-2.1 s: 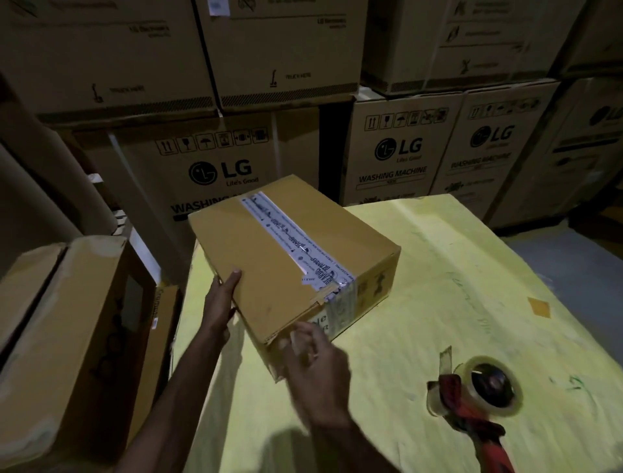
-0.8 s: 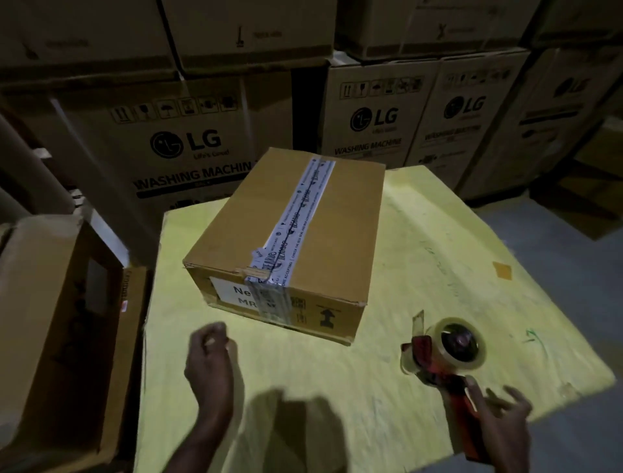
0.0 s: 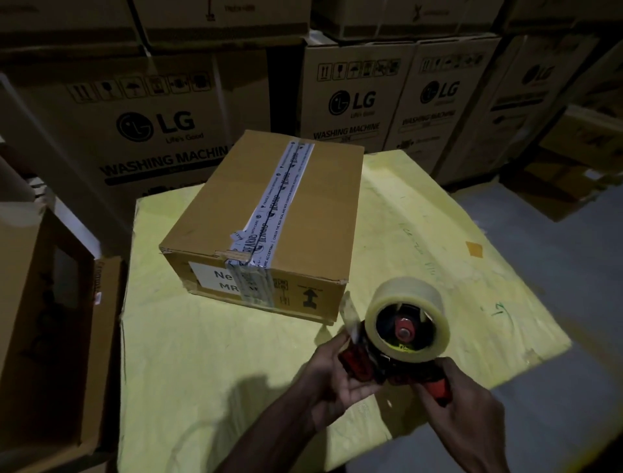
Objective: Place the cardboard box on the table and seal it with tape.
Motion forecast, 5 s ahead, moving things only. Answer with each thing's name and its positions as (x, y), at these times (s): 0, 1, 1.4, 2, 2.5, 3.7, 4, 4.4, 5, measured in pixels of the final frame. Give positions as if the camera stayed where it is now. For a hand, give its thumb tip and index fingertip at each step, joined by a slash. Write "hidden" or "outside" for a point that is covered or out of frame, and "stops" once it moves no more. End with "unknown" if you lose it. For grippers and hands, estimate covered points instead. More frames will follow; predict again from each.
red and black tape dispenser: (399, 341) (256, 232) (272, 200) (268, 221) (274, 219) (277, 233) (269, 235) (267, 246) (313, 254)
left hand: (353, 331)/(375, 349) (214, 278)/(226, 277) (131, 229)/(135, 232) (151, 237)/(153, 245) (148, 232)/(150, 239) (134, 245)/(147, 248) (175, 236)/(169, 235) (172, 238)/(169, 244) (231, 254)/(228, 244)
right hand: (412, 388)/(425, 375) (290, 273)/(297, 247) (300, 236)/(306, 210) (286, 248)/(299, 232) (290, 250)/(301, 232) (302, 265)/(308, 246) (298, 263)/(303, 242) (311, 265)/(309, 241) (349, 275)/(351, 255)

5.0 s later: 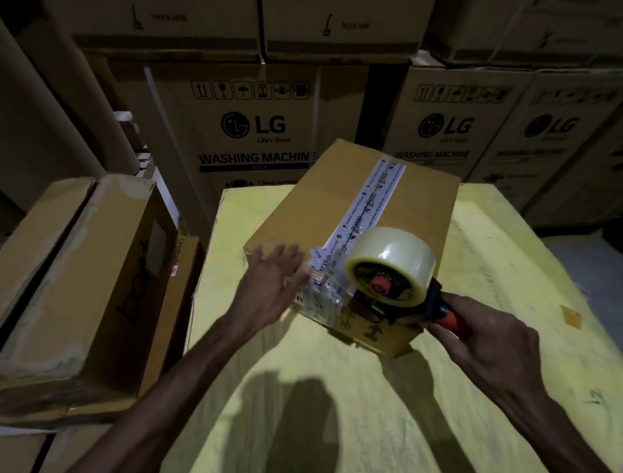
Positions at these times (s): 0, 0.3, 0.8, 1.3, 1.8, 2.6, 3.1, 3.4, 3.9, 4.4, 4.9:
red and black tape dispenser: (391, 286) (389, 288) (407, 300) (437, 321) (443, 327) (470, 389) (508, 391) (477, 383) (442, 375) (426, 400) (446, 411)
left hand: (309, 266)/(304, 253) (357, 345)/(346, 272) (330, 311)/(334, 269) (373, 343)/(361, 285) (397, 342)/(400, 297) (398, 344)/(386, 294) (396, 344)/(385, 295) (392, 344)/(386, 295) (395, 340)/(391, 301) (392, 342)/(393, 304) (354, 326)/(364, 289)
right hand: (429, 319)/(435, 298) (429, 324)/(436, 301) (453, 346)/(457, 314) (489, 373)/(496, 338) (498, 367)/(501, 340) (514, 426)/(508, 390) (521, 423)/(549, 445) (499, 419)/(523, 430) (457, 418)/(468, 433) (416, 436)/(427, 462) (450, 453)/(477, 472)

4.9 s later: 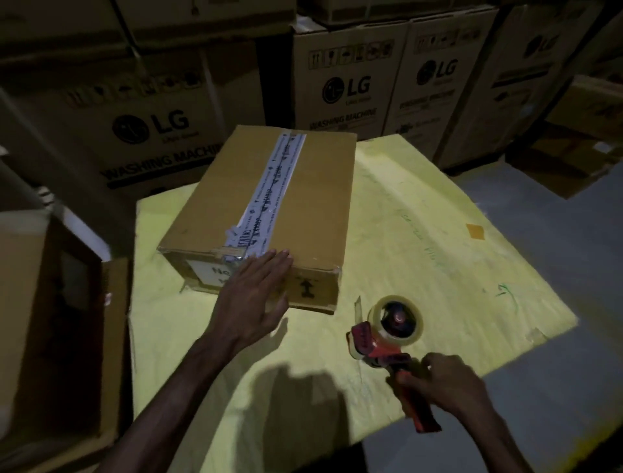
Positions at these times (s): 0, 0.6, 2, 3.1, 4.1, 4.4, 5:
left hand: (286, 293)/(288, 257) (240, 264)/(244, 258) (217, 267)/(223, 247) (166, 255)/(194, 214) (179, 269)/(215, 199) (198, 271)/(200, 215) (202, 201)/(216, 213)
right hand: (395, 373)/(421, 381) (248, 266)/(250, 256) (282, 275)/(284, 255) (343, 294)/(321, 246) (299, 287)/(293, 230) (296, 275)/(312, 253) (309, 234)/(329, 243)

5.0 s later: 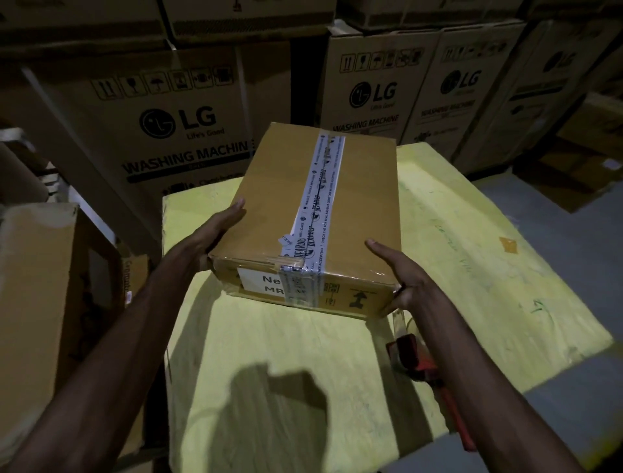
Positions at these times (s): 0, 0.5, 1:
cardboard box with printed white tape: (311, 216) (370, 187) outside
left hand: (251, 203)/(259, 216) (321, 235)/(283, 210) (612, 252)/(522, 203)
right hand: (361, 242)/(371, 250) (439, 241)/(427, 231) outside

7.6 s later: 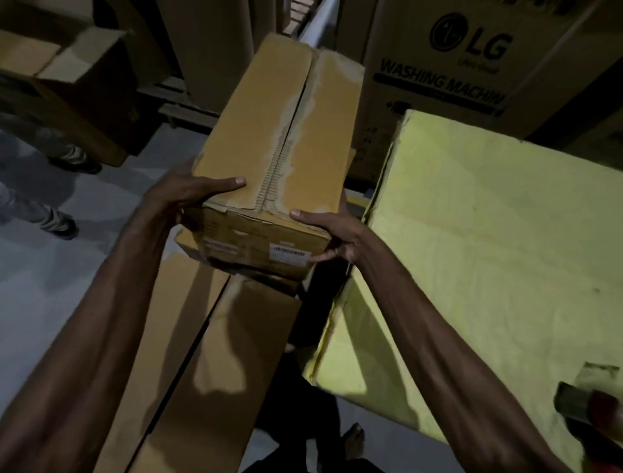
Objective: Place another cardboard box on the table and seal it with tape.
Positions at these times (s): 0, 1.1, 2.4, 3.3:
red and black tape dispenser: (596, 410) (596, 410) outside outside
tall cardboard box with torn flaps: (277, 161) (555, 214) (566, 217) (566, 217)
left hand: (257, 178)/(233, 173) outside (608, 422)/(590, 463) outside
right hand: (285, 219)/(332, 190) outside outside outside

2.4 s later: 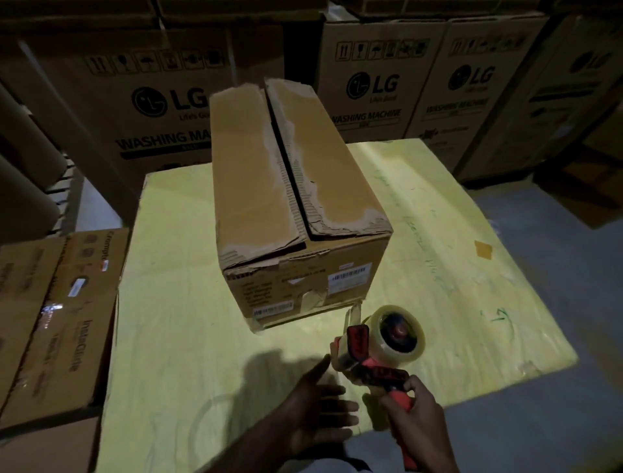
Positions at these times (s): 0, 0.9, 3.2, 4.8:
red and black tape dispenser: (380, 353) (437, 303) (275, 70) (271, 73)
left hand: (332, 357)/(349, 397) (357, 361)/(368, 336) (251, 87)/(252, 86) (252, 83)/(251, 80)
right hand: (377, 401)/(401, 404) (422, 366)/(447, 350) (264, 88)/(279, 91) (260, 90)/(276, 89)

